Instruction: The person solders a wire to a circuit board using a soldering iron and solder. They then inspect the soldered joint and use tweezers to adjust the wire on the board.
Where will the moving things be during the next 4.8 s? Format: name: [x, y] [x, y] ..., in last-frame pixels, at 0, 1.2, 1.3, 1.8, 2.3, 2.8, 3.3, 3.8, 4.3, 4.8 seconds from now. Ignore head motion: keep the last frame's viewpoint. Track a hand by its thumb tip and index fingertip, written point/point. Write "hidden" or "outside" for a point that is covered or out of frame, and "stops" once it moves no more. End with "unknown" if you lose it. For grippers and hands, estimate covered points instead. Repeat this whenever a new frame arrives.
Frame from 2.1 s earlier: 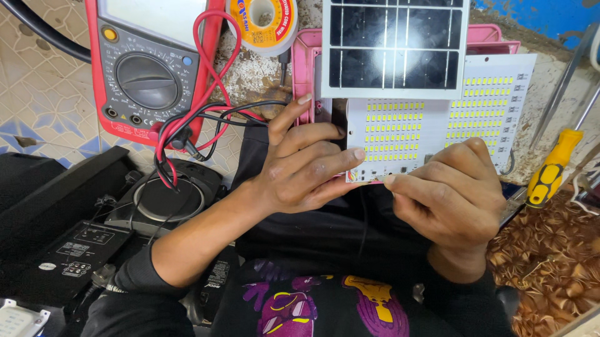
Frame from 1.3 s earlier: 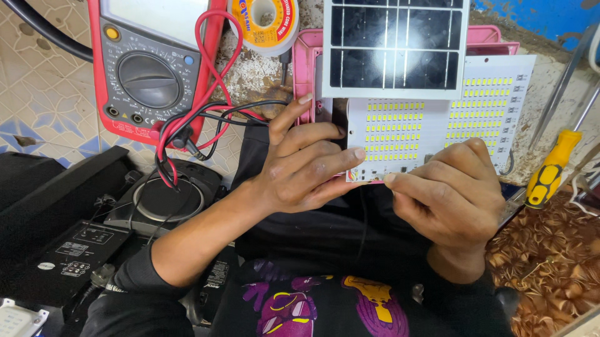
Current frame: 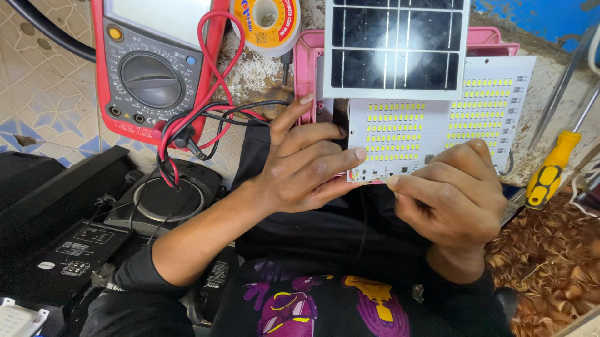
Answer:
right hand: [404, 162]/[396, 183] [405, 162]/[396, 181] [405, 163]/[396, 182] [406, 163]/[397, 181] [404, 163]/[396, 181] [406, 161]/[397, 181] [407, 161]/[397, 182] [405, 162]/[396, 182] [406, 164]/[398, 184] [404, 175]/[404, 183]

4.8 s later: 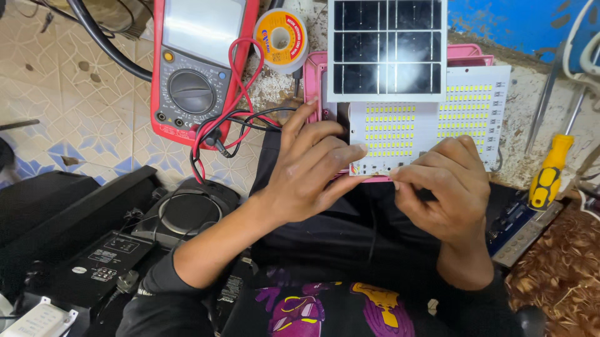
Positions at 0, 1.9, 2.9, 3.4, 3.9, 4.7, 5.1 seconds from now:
metal tweezers: [541, 105] [541, 105] [541, 105] [541, 105] [584, 118] outside [458, 218]
left hand: [365, 174]/[359, 151] outside unknown
right hand: [398, 166]/[398, 173] [400, 166]/[400, 177] [403, 165]/[400, 179] [422, 172]/[420, 186] [414, 177]/[416, 189] [407, 175]/[402, 189] [391, 168]/[409, 188]

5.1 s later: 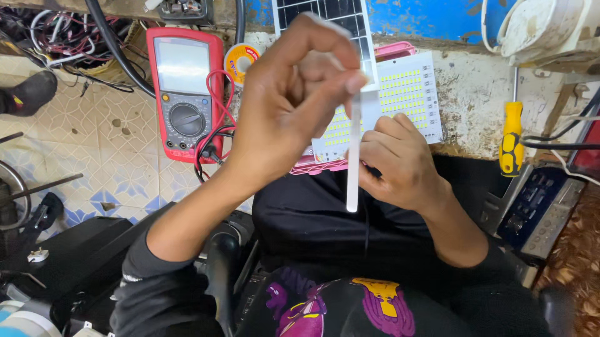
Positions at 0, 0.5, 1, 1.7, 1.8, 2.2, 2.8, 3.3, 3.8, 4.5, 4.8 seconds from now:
metal tweezers: [353, 150] [339, 125] [268, 153] [261, 150] [258, 152] [267, 162] [264, 152] [279, 168] [283, 169] stops
left hand: [363, 76]/[350, 71] [333, 115]/[357, 96] [263, 188]/[322, 127] [265, 152]/[285, 108] [260, 161]/[276, 115] [288, 156]/[295, 132] [269, 156]/[278, 138] [276, 172]/[285, 166] [286, 173]/[294, 169] stops
right hand: [349, 147]/[367, 162] [353, 145]/[358, 155] [355, 142]/[355, 150] [355, 142]/[354, 150] [355, 143]/[355, 149] [351, 143]/[348, 150] [353, 143]/[348, 149] [350, 145]/[347, 147] [349, 144]/[345, 147] [355, 146]/[353, 150] [355, 145]/[353, 150]

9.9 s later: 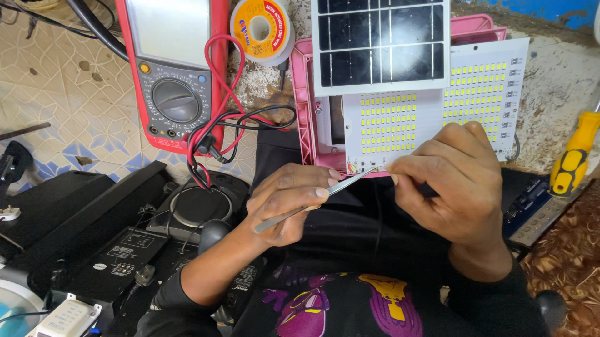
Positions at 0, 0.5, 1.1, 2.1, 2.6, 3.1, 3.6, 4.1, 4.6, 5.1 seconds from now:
metal tweezers: [315, 198] [315, 199] [312, 195] [304, 196] [302, 194] [302, 194] [303, 193] [304, 190] [306, 190] [306, 184]
left hand: [310, 198]/[320, 194] [308, 198]/[320, 194] [303, 196]/[316, 191] [296, 204]/[312, 191] [291, 202]/[310, 189] [292, 201]/[311, 188] [293, 202]/[311, 189] [294, 198]/[309, 184] [292, 195]/[309, 181] [293, 194]/[310, 179]
right hand: [396, 159]/[396, 171] [396, 158]/[397, 170] [400, 157]/[398, 169] [396, 171]/[400, 176] [396, 157]/[397, 168] [397, 158]/[396, 169] [396, 157]/[397, 168] [406, 152]/[398, 170] [399, 157]/[398, 169] [399, 159]/[399, 167]

